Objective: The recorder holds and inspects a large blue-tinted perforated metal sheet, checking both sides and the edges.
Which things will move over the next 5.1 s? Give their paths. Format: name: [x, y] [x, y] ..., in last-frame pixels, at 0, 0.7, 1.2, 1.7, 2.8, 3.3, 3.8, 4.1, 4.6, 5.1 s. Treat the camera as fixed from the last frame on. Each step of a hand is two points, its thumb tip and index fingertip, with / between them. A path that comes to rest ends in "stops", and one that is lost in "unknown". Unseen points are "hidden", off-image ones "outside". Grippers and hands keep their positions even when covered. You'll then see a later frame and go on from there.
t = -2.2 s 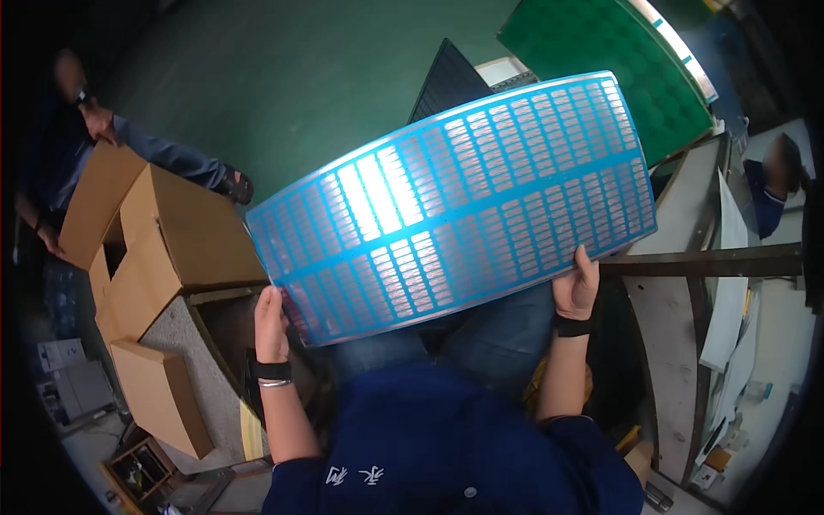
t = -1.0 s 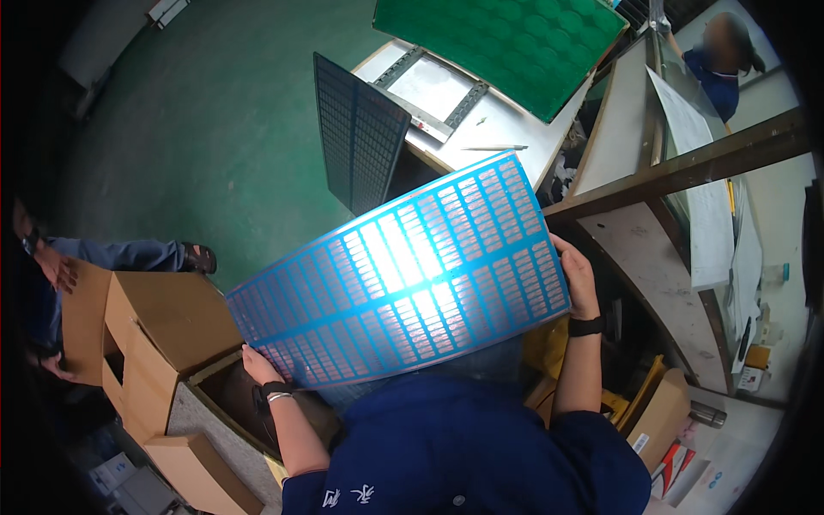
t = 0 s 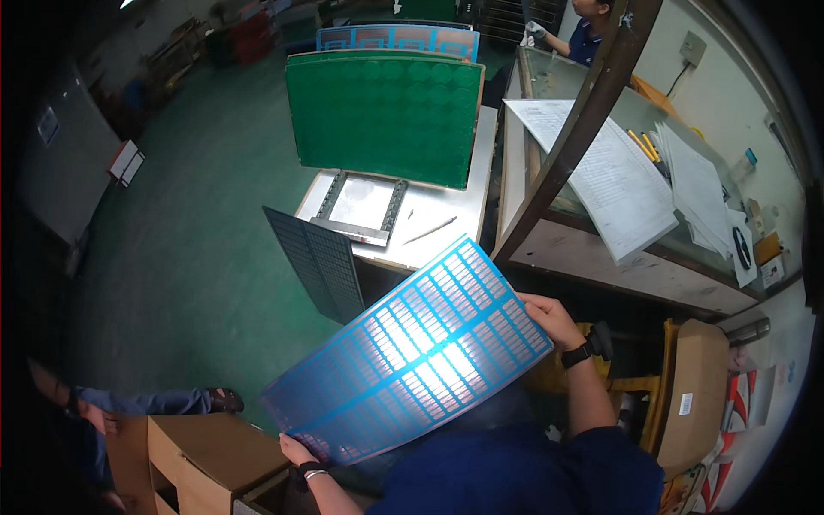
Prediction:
blue patterned metal sheet: [412, 364] [405, 379] [400, 388] [404, 400] [356, 363] [367, 340] [358, 330] [388, 342] [401, 364] [406, 369]
slim pen-like tool: [430, 230] [430, 230] [436, 221] [422, 227] [660, 337] [671, 502] [672, 493] hidden hidden hidden
left hand: [279, 432]/[289, 429] [286, 460]/[293, 456] [297, 483]/[304, 476] [299, 487]/[305, 482] [287, 425]/[292, 426] [293, 400]/[294, 402] [284, 398]/[285, 400] [267, 415]/[274, 417] [268, 415]/[278, 412] [269, 414]/[279, 412]
right hand: [527, 305]/[513, 296] [446, 248]/[439, 228] [442, 227]/[433, 221] [429, 221]/[422, 216] [638, 339]/[639, 340] [679, 491]/[676, 492] [668, 485]/[669, 490] [681, 482]/[677, 484] unknown

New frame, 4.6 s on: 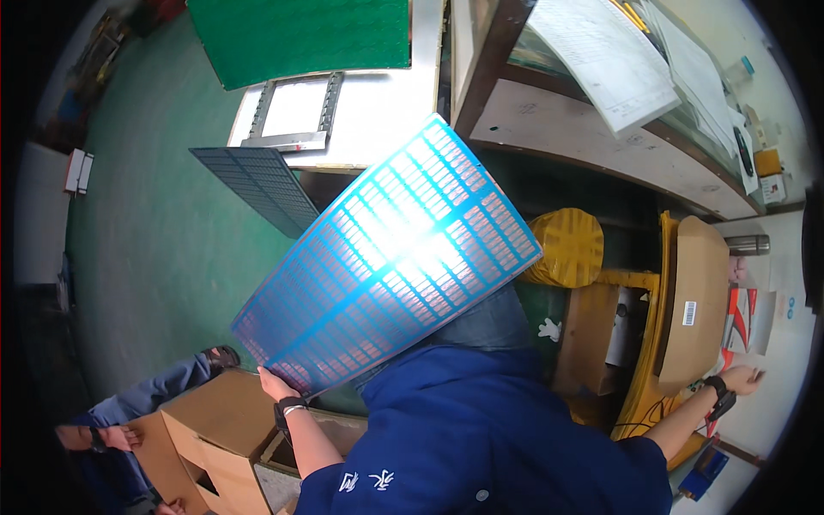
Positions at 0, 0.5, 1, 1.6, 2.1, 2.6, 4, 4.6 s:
blue patterned metal sheet: [376, 274] [382, 279] [387, 284] [391, 289] [396, 293] [400, 300] [413, 324] [409, 310]
left hand: [258, 367]/[267, 359] [258, 365]/[268, 359] [252, 371]/[260, 366] [243, 375]/[250, 371] [236, 374]/[241, 369] [233, 374]/[239, 367] [216, 370]/[216, 366] [221, 334]/[245, 305]
right hand: [752, 371]/[761, 369] [543, 201]/[534, 182] [521, 219]/[504, 212] [533, 233]/[515, 225] [552, 237]/[535, 231] [561, 247]/[547, 242] [633, 266]/[622, 226] [627, 226]/[628, 214]

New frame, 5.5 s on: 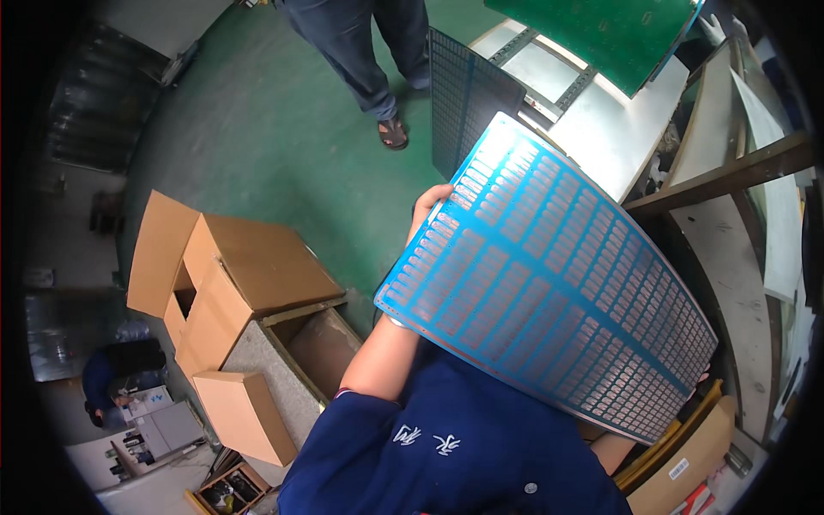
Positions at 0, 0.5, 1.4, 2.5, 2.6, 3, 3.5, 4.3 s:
blue patterned metal sheet: [560, 283] [552, 296] [556, 306] [555, 285] [558, 282] [551, 282] [548, 284] [557, 290]
left hand: [447, 214]/[443, 187] [423, 224]/[414, 200] [372, 187]/[404, 179] [378, 193]/[376, 204] [381, 192]/[379, 205] [365, 198]/[371, 214] [349, 203]/[355, 216] [344, 214]/[348, 223]
right hand: [700, 353]/[705, 346] [700, 359]/[704, 352] [697, 368]/[701, 361] [691, 372]/[698, 358] [687, 366]/[692, 351] [685, 353]/[683, 342] [691, 352]/[689, 334] [697, 348]/[689, 326]

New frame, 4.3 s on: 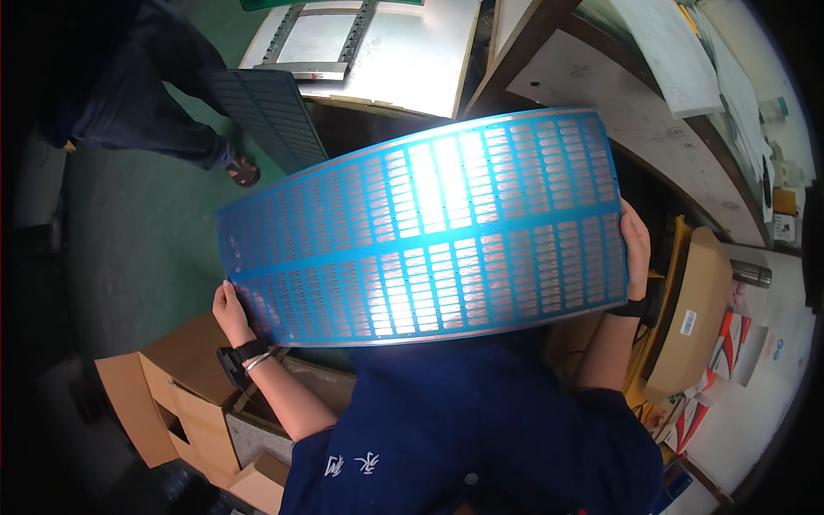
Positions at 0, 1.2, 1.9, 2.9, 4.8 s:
blue patterned metal sheet: [429, 239] [442, 239] [420, 247] [327, 275] [340, 223]
left hand: [224, 281]/[234, 285] [237, 286]/[243, 285] [215, 284]/[222, 279] [172, 329]/[158, 308] [283, 315]/[279, 287]
right hand: [628, 212]/[606, 192] [636, 218]/[600, 199] [647, 230]/[633, 207] [644, 212]/[620, 177] [557, 208]/[529, 165]

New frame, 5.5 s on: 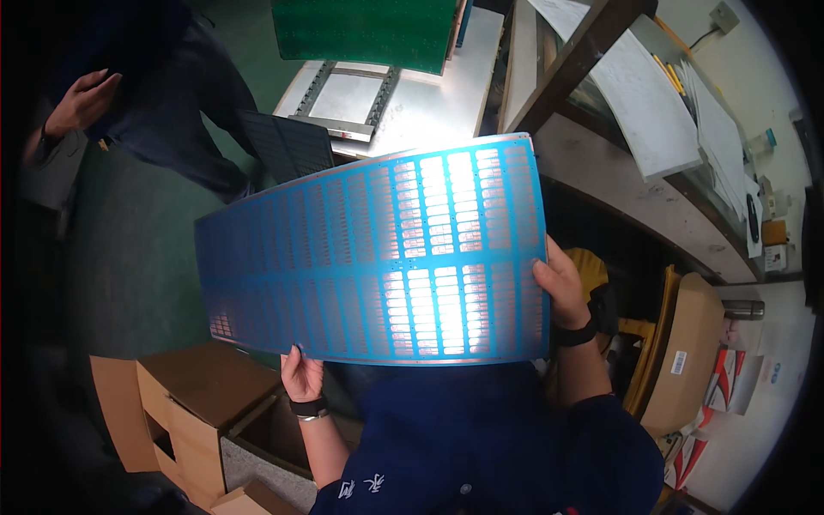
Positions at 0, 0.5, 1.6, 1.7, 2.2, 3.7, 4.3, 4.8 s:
blue patterned metal sheet: [373, 267] [381, 255] [379, 273] [371, 272] [397, 294] [383, 298] [374, 298] [326, 196]
left hand: [292, 349]/[286, 325] [293, 345]/[287, 320] [243, 356]/[233, 329] [247, 355]/[235, 326] [216, 352]/[221, 318] [253, 322]/[258, 301] [256, 327]/[265, 307] [299, 312]/[312, 297]
right hand: [541, 263]/[516, 231] [551, 250]/[530, 220] [599, 257]/[585, 250] [601, 257]/[589, 250] [629, 265]/[618, 254] [580, 243]/[577, 227] [459, 242]/[466, 220] [510, 207]/[551, 209]

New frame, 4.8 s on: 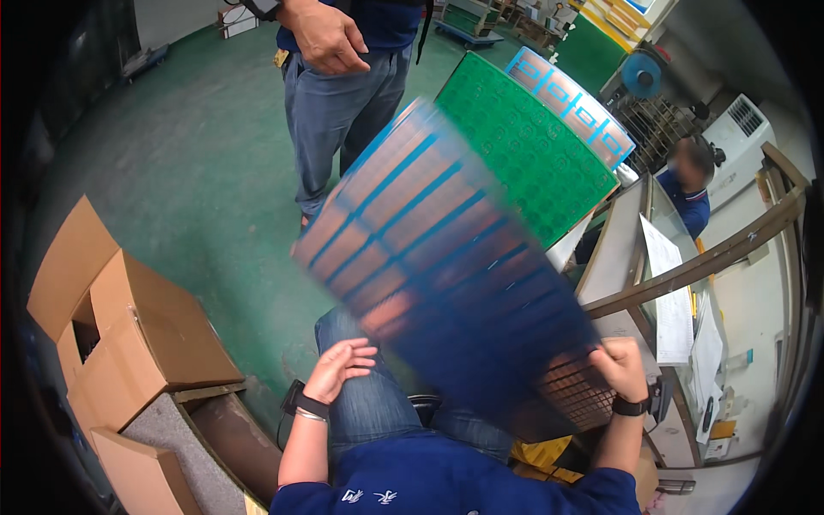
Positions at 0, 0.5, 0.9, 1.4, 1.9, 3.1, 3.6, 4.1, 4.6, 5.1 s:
blue patterned metal sheet: [463, 283] [569, 180] [503, 180] [481, 175] [489, 176] [492, 168] stops
blue patterned metal sheet: [444, 229] [444, 229] [444, 229] [444, 229] [444, 229] [444, 229] [375, 241] [360, 242] [345, 185] [294, 242]
left hand: [346, 348]/[361, 342] [361, 354]/[372, 350] [353, 354]/[364, 351] [351, 351]/[362, 349] [350, 350]/[360, 349] [352, 348]/[361, 346] [357, 350]/[367, 345] [353, 346]/[363, 342] [313, 308]/[315, 280] [267, 322]/[248, 294]
right hand: [590, 354]/[603, 364] [659, 282]/[653, 291] [565, 206]/[573, 218] [514, 176]/[528, 189] [508, 168]/[522, 179] [455, 188]/[455, 164] [407, 223]/[413, 215] [434, 215]/[435, 216] [520, 232]/[504, 229] [485, 280]/[464, 271]

